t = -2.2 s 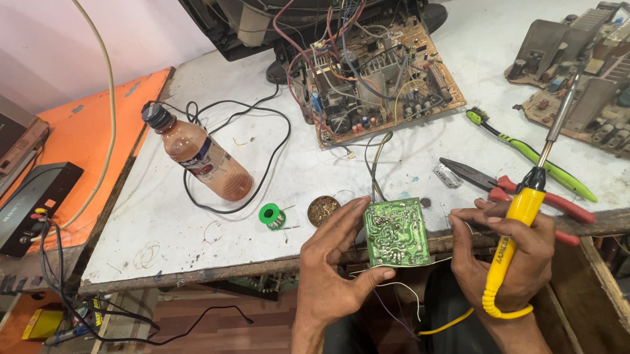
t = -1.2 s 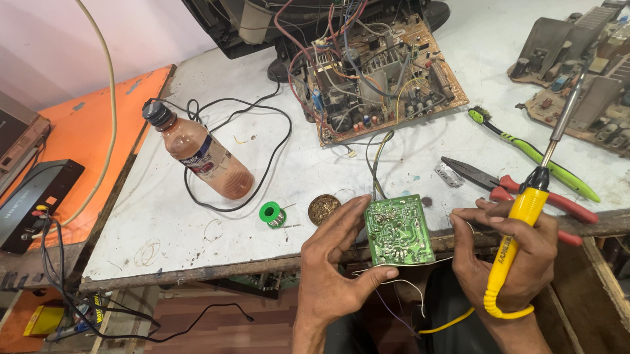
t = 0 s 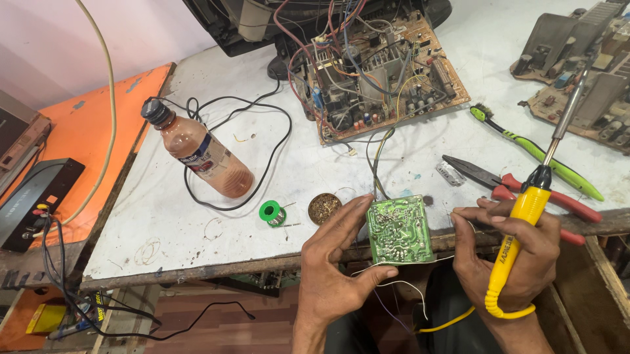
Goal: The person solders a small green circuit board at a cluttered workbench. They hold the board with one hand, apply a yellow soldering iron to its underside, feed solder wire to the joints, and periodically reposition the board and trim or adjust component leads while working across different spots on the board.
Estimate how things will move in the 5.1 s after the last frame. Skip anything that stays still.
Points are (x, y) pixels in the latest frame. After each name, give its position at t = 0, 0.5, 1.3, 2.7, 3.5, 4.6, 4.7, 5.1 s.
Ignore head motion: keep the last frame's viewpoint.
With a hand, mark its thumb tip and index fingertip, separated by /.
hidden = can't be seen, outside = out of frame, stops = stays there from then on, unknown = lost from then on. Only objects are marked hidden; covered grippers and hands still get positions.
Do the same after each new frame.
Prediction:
yellow soldering iron: (537, 189) (536, 188) (536, 188) (535, 188) (518, 271) (475, 299) (436, 276) (389, 228)
thin white wire: (405, 264) (403, 264) (403, 264) (403, 263) (428, 325) hidden hidden hidden
left hand: (402, 274)/(369, 199) (402, 274)/(365, 199) (401, 273)/(367, 215) (400, 273)/(365, 215) (428, 303)/(428, 324) (191, 207)/(176, 183) (191, 206)/(178, 180) (196, 204)/(179, 179)
right hand: (455, 213)/(508, 218) (456, 216)/(505, 220) (456, 216)/(506, 219) (455, 215)/(504, 218) (512, 323)/(470, 294) (512, 325)/(492, 297) (478, 305)/(469, 280) (403, 230)/(398, 213)

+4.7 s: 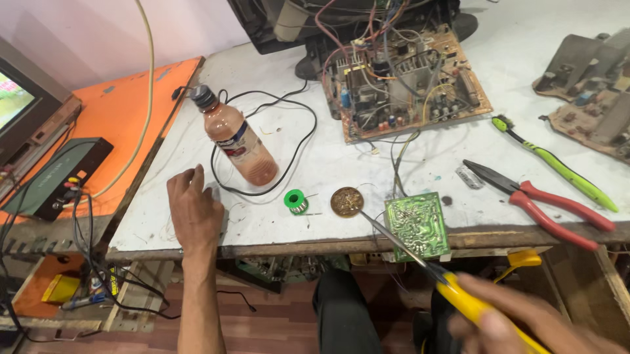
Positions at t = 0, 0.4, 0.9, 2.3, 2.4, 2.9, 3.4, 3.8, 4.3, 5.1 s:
yellow soldering iron: (443, 280) (405, 225) (489, 267) (512, 302) (512, 301) (515, 297) (513, 296) (517, 296) (526, 300) (515, 303)
left hand: (210, 193)/(200, 167) (214, 191)/(202, 165) (194, 196)/(182, 167) (409, 275)/(379, 199) stops
right hand: (483, 311)/(475, 287) (419, 228)/(415, 212) (547, 272)/(522, 247) (580, 321)/(547, 301) (580, 321)/(546, 300) (592, 321)/(548, 296) (594, 320)/(551, 296) (595, 319)/(551, 295) (599, 322)/(557, 303) (593, 330)/(552, 306)

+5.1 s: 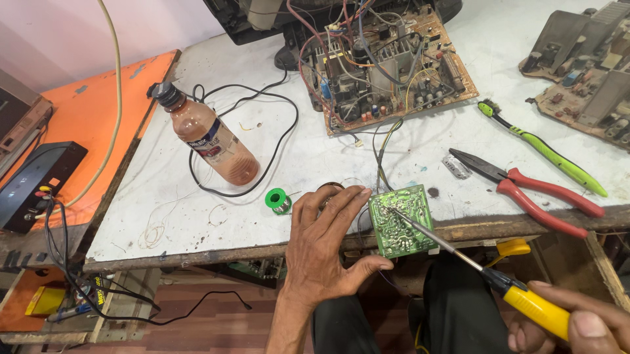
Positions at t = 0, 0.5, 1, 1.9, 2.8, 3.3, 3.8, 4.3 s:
yellow soldering iron: (507, 288) (505, 287) (506, 293) (502, 295) (519, 285) (500, 259) (494, 252) (495, 245)
right hand: (583, 311)/(543, 289) (578, 311)/(537, 284) (579, 320)/(539, 293) (572, 322)/(537, 296) (591, 319)/(555, 291) (564, 277)/(523, 259) (560, 265)/(518, 249) (556, 252)/(514, 245)

